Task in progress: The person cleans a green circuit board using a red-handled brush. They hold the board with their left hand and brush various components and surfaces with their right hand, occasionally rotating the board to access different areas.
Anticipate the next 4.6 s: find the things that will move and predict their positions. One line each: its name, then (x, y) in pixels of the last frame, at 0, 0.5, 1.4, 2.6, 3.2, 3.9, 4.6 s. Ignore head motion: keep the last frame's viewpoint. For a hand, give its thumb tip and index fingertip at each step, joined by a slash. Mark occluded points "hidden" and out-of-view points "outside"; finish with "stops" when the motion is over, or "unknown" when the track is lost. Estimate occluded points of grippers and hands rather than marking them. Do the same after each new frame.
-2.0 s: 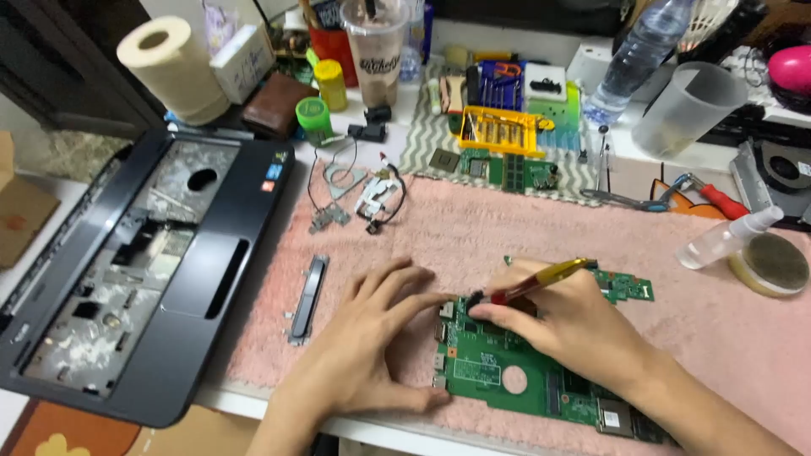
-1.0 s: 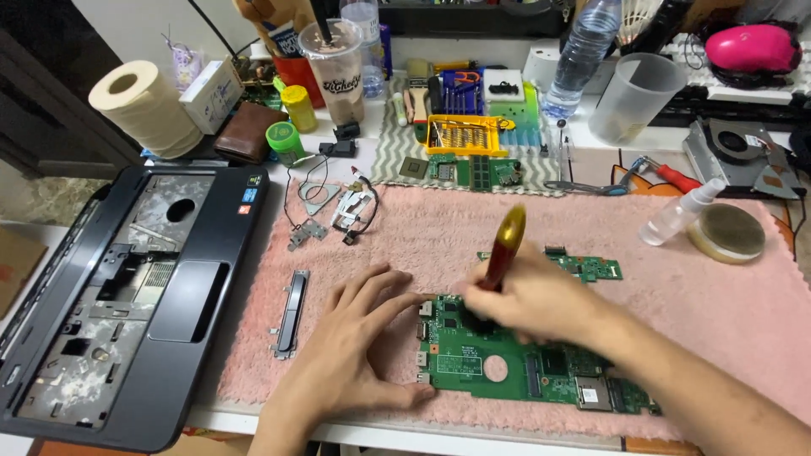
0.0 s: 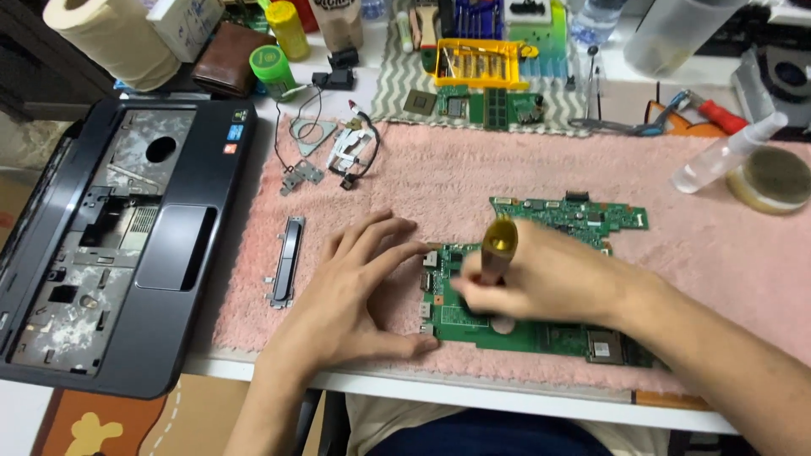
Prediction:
red and gold handled brush: (492, 260) (474, 313) (486, 279) (542, 223) (553, 202) (521, 265) (494, 224)
right hand: (452, 296)/(491, 315) (440, 352)/(477, 368) (438, 317)/(472, 338) (475, 265)/(471, 263) (508, 241)/(510, 232) (474, 312)/(483, 309) (448, 249)/(457, 252)

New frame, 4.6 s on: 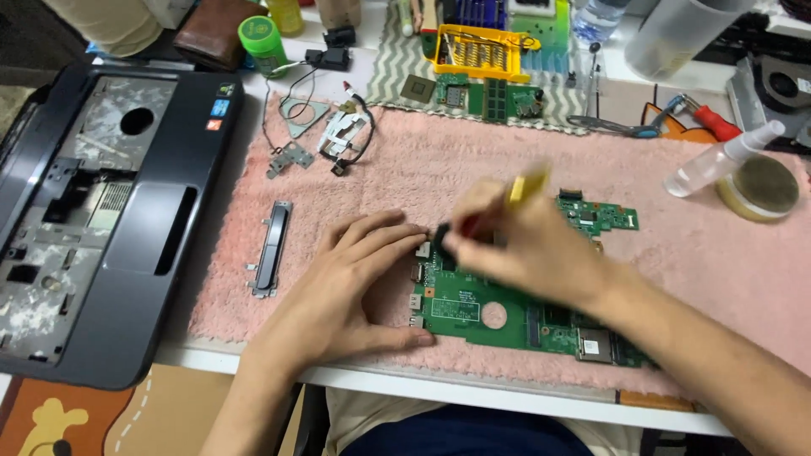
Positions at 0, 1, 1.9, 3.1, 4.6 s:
green laptop circuit board: (526, 291) (529, 275) (529, 281) (547, 281) (520, 275)
red and gold handled brush: (492, 218) (528, 266) (574, 317) (760, 279) (710, 262)
left hand: (433, 347)/(431, 234) (434, 353)/(434, 237) (432, 358)/(431, 242) (428, 346)/(436, 237) (481, 353)/(474, 205)
right hand: (444, 242)/(452, 245) (483, 291)/(495, 286) (525, 335)/(526, 343) (674, 278)/(667, 266) (622, 273)/(615, 260)

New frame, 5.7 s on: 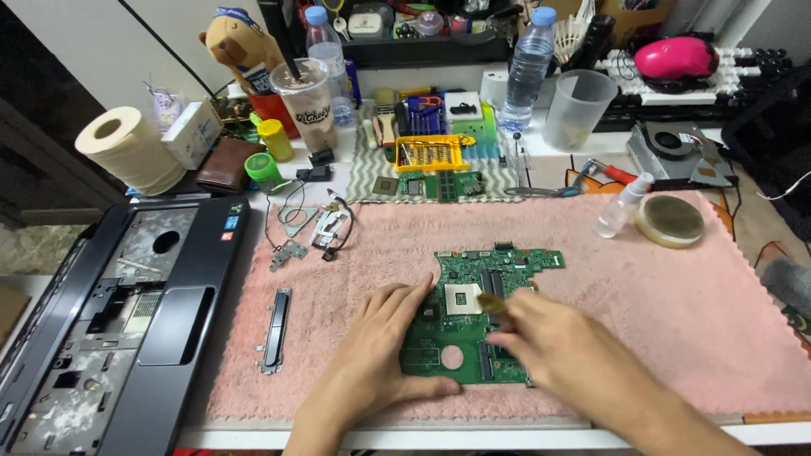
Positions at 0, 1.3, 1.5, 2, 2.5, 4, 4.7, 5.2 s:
red and gold handled brush: (499, 314) (681, 312) (703, 316) (715, 327) (562, 271) (572, 233) (561, 273) (564, 263)
left hand: (462, 394)/(431, 275) (457, 404)/(436, 274) (455, 401)/(436, 278) (499, 380)/(431, 312) (507, 385)/(433, 322) (510, 369)/(439, 330) (512, 379)/(440, 330) (509, 371)/(442, 334)
right hand: (495, 343)/(494, 329) (601, 317)/(591, 309) (640, 310)/(628, 296) (613, 331)/(623, 307) (519, 300)/(524, 305) (533, 272)/(533, 268) (527, 302)/(529, 289) (526, 294)/(524, 294)

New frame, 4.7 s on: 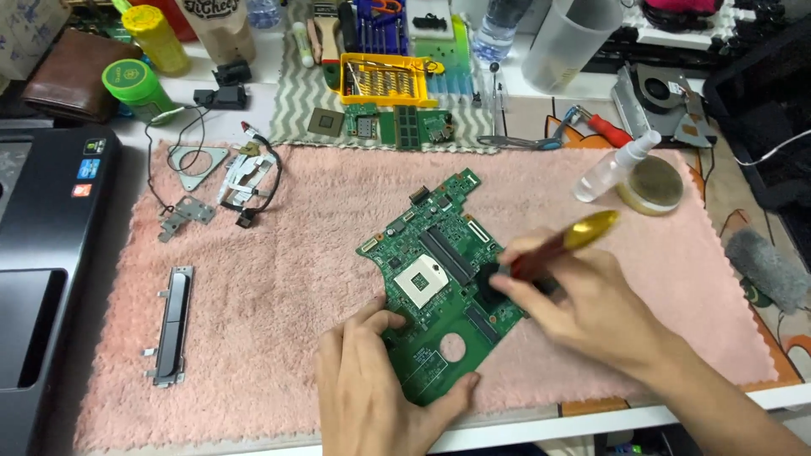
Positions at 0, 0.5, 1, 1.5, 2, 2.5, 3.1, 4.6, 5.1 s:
red and gold handled brush: (542, 255) (546, 242) (544, 281) (575, 277) (550, 296) (587, 271) (556, 284) (559, 236) (560, 263)
right hand: (499, 288)/(501, 271) (499, 278)/(494, 275) (496, 312)/(497, 310) (506, 301)/(498, 286) (500, 319)/(484, 319) (521, 301)/(494, 282) (522, 312)/(510, 307) (531, 272)/(558, 305) (543, 278)/(550, 289)

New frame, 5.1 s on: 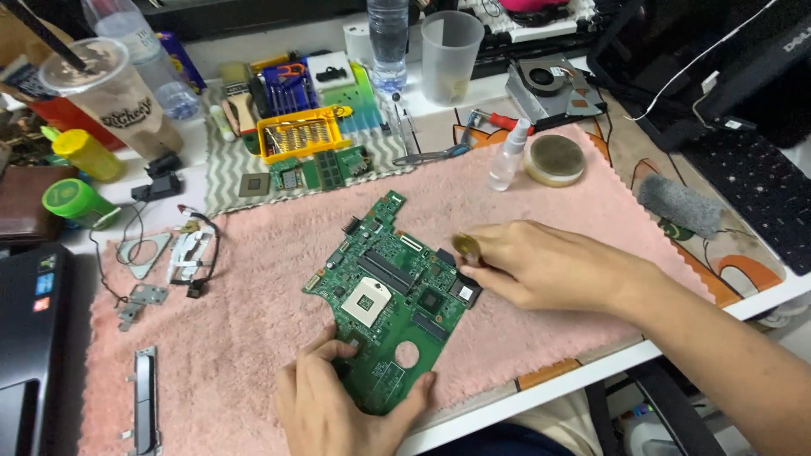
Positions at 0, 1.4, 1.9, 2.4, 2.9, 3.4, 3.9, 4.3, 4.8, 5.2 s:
green laptop circuit board: (393, 312) (389, 310) (390, 313) (390, 315) (393, 317) (387, 314) (360, 307) stops
red and gold handled brush: (471, 253) (548, 284) (537, 205) (537, 210) (547, 231) (590, 193) (532, 300) (530, 284) (534, 272) (486, 280)
left hand: (432, 373)/(345, 358) (430, 373)/(352, 355) (431, 377)/(351, 362) (432, 375)/(347, 370) (430, 377)/(343, 368) (422, 375)/(346, 371) (361, 397)/(277, 347) (368, 394)/(287, 340) (368, 393)/(289, 341) (363, 391)/(308, 334)
right hand: (459, 271)/(472, 278) (496, 277)/(492, 262) (490, 242)/(482, 240) (491, 235)/(491, 229) (492, 265)/(481, 259) (543, 197)/(540, 200) (479, 295)/(463, 282) (483, 287)/(474, 281) (503, 300)/(507, 313) (458, 311)/(453, 312)

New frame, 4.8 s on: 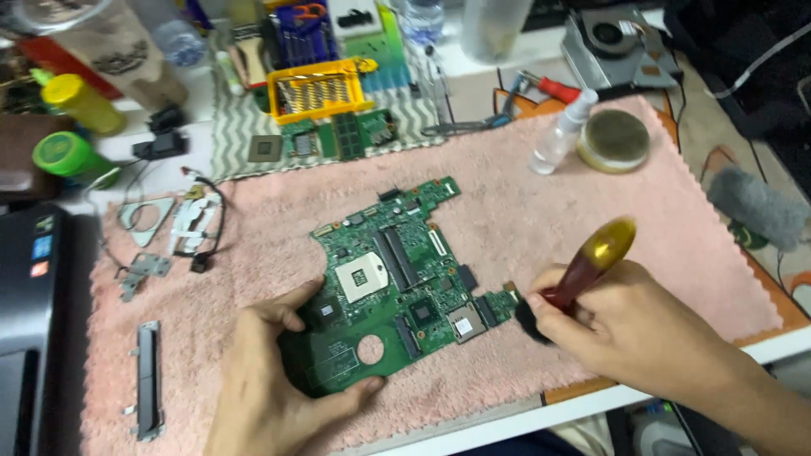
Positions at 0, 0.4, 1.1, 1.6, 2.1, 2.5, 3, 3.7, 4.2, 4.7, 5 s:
green laptop circuit board: (383, 294) (376, 299) (368, 305) (369, 309) (367, 310) (367, 310) (368, 312) (367, 305) (374, 305) (373, 344) (385, 345)
red and gold handled brush: (577, 279) (517, 280) (615, 261) (490, 292) (487, 307) (489, 325) (497, 316) (525, 323) (502, 272) (640, 239) (642, 241)
left hand: (375, 390)/(294, 331) (371, 391)/(314, 326) (379, 394)/(313, 307) (384, 393)/(316, 311) (386, 395)/(321, 313) (388, 394)/(319, 316) (388, 395)/(320, 317) (388, 396)/(318, 314) (383, 394)/(314, 315) (351, 454)/(273, 353) (358, 439)/(290, 349)
right hand: (535, 307)/(539, 322) (481, 311)/(475, 310) (531, 296)/(536, 285) (470, 333)/(481, 317) (474, 329)/(478, 317) (475, 351)/(482, 344) (482, 351)/(468, 340) (474, 353)/(470, 357) (420, 339)/(415, 321) (579, 260)/(566, 234) (554, 273)/(549, 244)

